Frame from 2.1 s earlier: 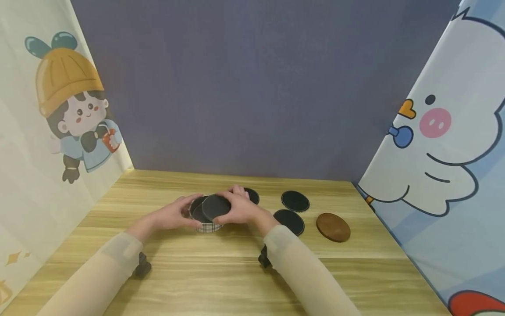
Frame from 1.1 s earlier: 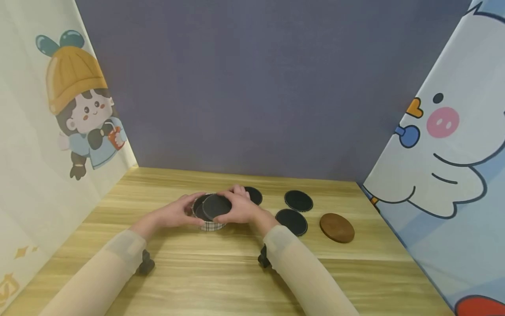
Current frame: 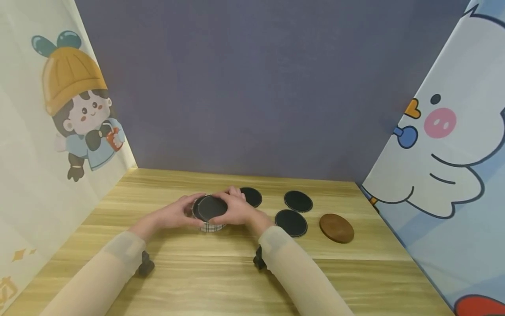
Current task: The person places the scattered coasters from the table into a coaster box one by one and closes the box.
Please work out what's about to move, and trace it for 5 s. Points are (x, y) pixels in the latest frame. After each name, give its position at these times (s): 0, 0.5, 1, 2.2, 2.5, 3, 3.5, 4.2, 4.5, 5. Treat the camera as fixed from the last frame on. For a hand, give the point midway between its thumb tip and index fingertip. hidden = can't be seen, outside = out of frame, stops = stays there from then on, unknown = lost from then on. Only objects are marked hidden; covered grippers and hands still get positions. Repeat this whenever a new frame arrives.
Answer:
right hand: (211, 208) (208, 209) (209, 210) (240, 217) (248, 219) (256, 218) (294, 220) (296, 225) (295, 227) (292, 232)

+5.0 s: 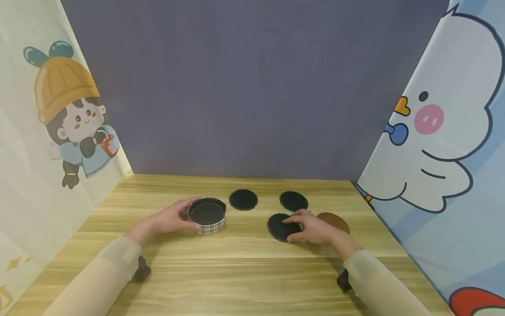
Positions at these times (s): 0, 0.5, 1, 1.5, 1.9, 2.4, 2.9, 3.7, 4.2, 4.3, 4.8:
round black coaster: (283, 227) (279, 233) (271, 237) (270, 237) (270, 236) (269, 237) (268, 238) (270, 239) (269, 234) (269, 233) (258, 226)
right hand: (288, 232) (285, 238) (281, 243) (280, 237) (272, 237) (270, 239) (271, 239) (272, 240) (271, 235) (270, 234) (258, 227)

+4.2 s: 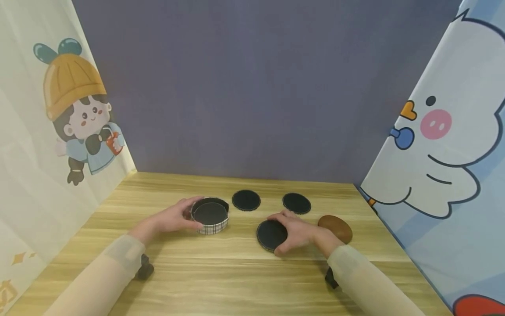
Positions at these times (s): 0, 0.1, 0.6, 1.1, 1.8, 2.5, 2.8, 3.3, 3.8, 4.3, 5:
round black coaster: (272, 235) (271, 234) (261, 227) (246, 223) (232, 217) (221, 212) (215, 210) (210, 211) stops
right hand: (273, 237) (272, 235) (261, 228) (246, 224) (231, 217) (221, 212) (216, 211) (211, 211) (210, 212) (225, 210) (283, 200)

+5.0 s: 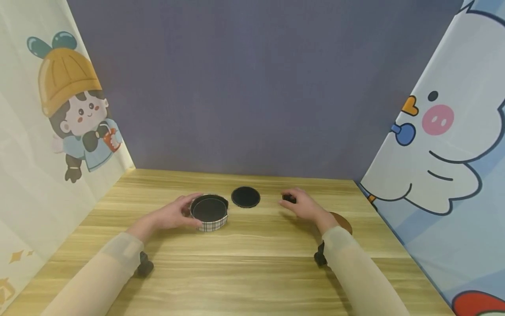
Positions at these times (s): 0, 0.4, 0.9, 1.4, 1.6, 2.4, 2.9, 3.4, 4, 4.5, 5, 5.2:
round black coaster: (291, 199) (296, 200) (295, 199) (295, 200) (294, 203) (284, 219) (279, 227) (274, 231) (273, 232) (267, 228) (252, 217) (246, 211)
right hand: (282, 197) (299, 197) (295, 199) (293, 202) (292, 205) (283, 224) (279, 234) (274, 238) (273, 236) (268, 229) (253, 217) (248, 212)

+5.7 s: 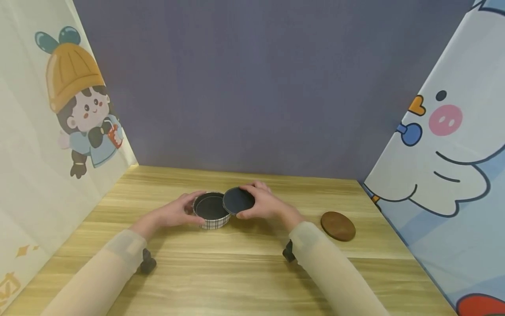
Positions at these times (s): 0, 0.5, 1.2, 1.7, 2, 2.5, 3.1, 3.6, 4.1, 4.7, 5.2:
round black coaster: (239, 201) (229, 200) (217, 204) stops
right hand: (240, 201) (230, 199) (217, 203) (213, 205) (212, 206) (214, 204) (248, 199) (262, 200) (254, 196) (249, 196) (250, 200)

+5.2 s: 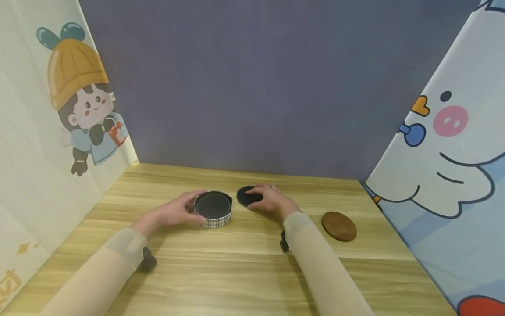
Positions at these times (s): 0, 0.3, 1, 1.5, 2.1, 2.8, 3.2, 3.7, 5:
round black coaster: (250, 197) (256, 202) (267, 218) (268, 225) (269, 225) (268, 226) (268, 226) (268, 224) (230, 204)
right hand: (249, 201) (254, 207) (267, 223) (271, 231) (268, 227) (265, 227) (264, 227) (264, 225) (227, 206)

